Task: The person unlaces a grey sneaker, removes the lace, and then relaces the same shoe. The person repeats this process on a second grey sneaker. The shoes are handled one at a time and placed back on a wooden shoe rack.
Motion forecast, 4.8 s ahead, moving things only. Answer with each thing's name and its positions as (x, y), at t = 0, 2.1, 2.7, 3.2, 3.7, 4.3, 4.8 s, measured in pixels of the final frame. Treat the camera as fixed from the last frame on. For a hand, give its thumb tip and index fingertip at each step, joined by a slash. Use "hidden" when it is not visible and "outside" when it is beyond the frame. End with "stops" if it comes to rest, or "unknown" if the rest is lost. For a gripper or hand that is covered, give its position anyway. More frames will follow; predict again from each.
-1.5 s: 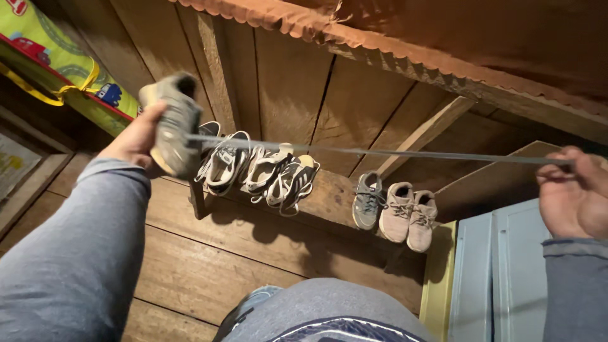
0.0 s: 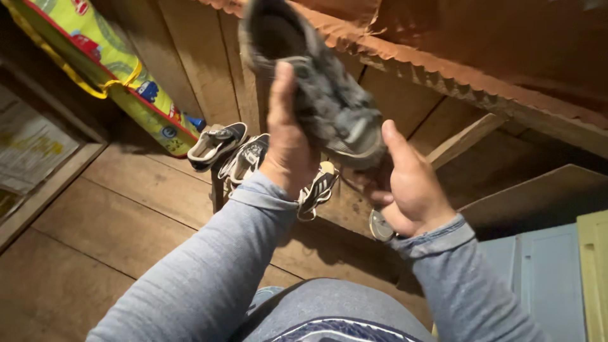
grey sneaker: (313, 81) (297, 159) (305, 116) (318, 122) (330, 126) (334, 118) (332, 127)
grey shoelace: (333, 109) hidden (317, 198) (343, 178) (336, 155) (334, 150) (329, 154)
left hand: (274, 65)/(317, 53) (295, 127)/(288, 136) (315, 145)/(321, 146) (326, 145)/(334, 144) (314, 129)/(340, 142) (315, 121)/(340, 137) (321, 129)/(342, 133)

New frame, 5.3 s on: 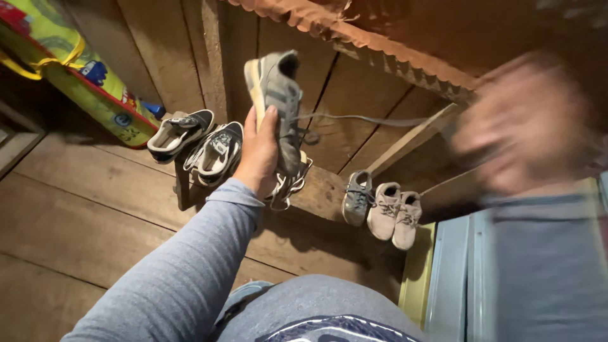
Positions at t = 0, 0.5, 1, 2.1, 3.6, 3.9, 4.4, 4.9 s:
grey sneaker: (278, 109) (292, 81) (292, 77) (340, 118) (330, 150) (302, 174) (297, 184) (320, 179)
grey shoelace: (371, 120) (321, 136) (293, 207) (240, 78) (331, 177) (381, 129) (421, 158) (356, 182)
left hand: (274, 108)/(269, 97) (290, 92)/(271, 76) (284, 111)/(311, 112) (189, 112)/(198, 125) (307, 124)/(314, 114) (291, 155)/(289, 147) (286, 168)/(276, 167) (309, 161)/(304, 161)
right hand: (422, 106)/(420, 104) (319, 97)/(335, 108) (279, 149)/(279, 126) (389, 135)/(378, 136) (400, 101)/(359, 126) (448, 55)/(449, 58) (523, 86)/(518, 84) (392, 146)/(383, 138)

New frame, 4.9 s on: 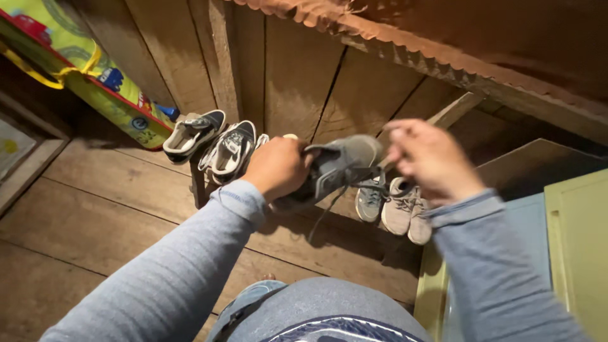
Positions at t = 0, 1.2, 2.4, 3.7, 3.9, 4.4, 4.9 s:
grey sneaker: (328, 171) (359, 150) (330, 116) (300, 150) (311, 143) (311, 93) (303, 100)
grey shoelace: (366, 173) (364, 121) (342, 121) (375, 146) (318, 149) (314, 116) (320, 115)
left hand: (316, 153)/(311, 154) (351, 141)/(354, 135) (329, 96)/(313, 98) (320, 129)/(302, 127) (330, 126)/(314, 122) (310, 129)/(321, 137) (304, 127)/(312, 128)
right hand: (402, 135)/(393, 128) (372, 120)/(371, 115) (362, 141)/(359, 140) (473, 126)/(466, 125) (419, 125)/(383, 138) (328, 124)/(327, 107) (338, 115)/(344, 113)

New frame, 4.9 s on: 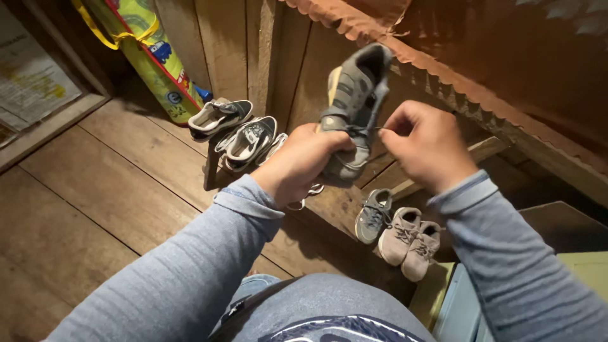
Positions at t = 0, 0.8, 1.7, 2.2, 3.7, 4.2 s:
grey sneaker: (353, 114) (367, 144) (370, 117) (360, 119) (357, 141) (361, 134)
grey shoelace: (363, 131) (366, 163) (375, 140) (401, 128) (356, 163) (360, 149)
left hand: (349, 139)/(355, 141) (354, 161)/(358, 170) (357, 132)/(364, 144) (353, 133)/(358, 145) (351, 145)/(333, 154) (350, 143)/(348, 153)
right hand: (381, 135)/(386, 134) (382, 162)/(374, 158) (389, 159)/(388, 155) (428, 131)/(440, 137) (367, 157)/(367, 160) (372, 138)/(381, 129)

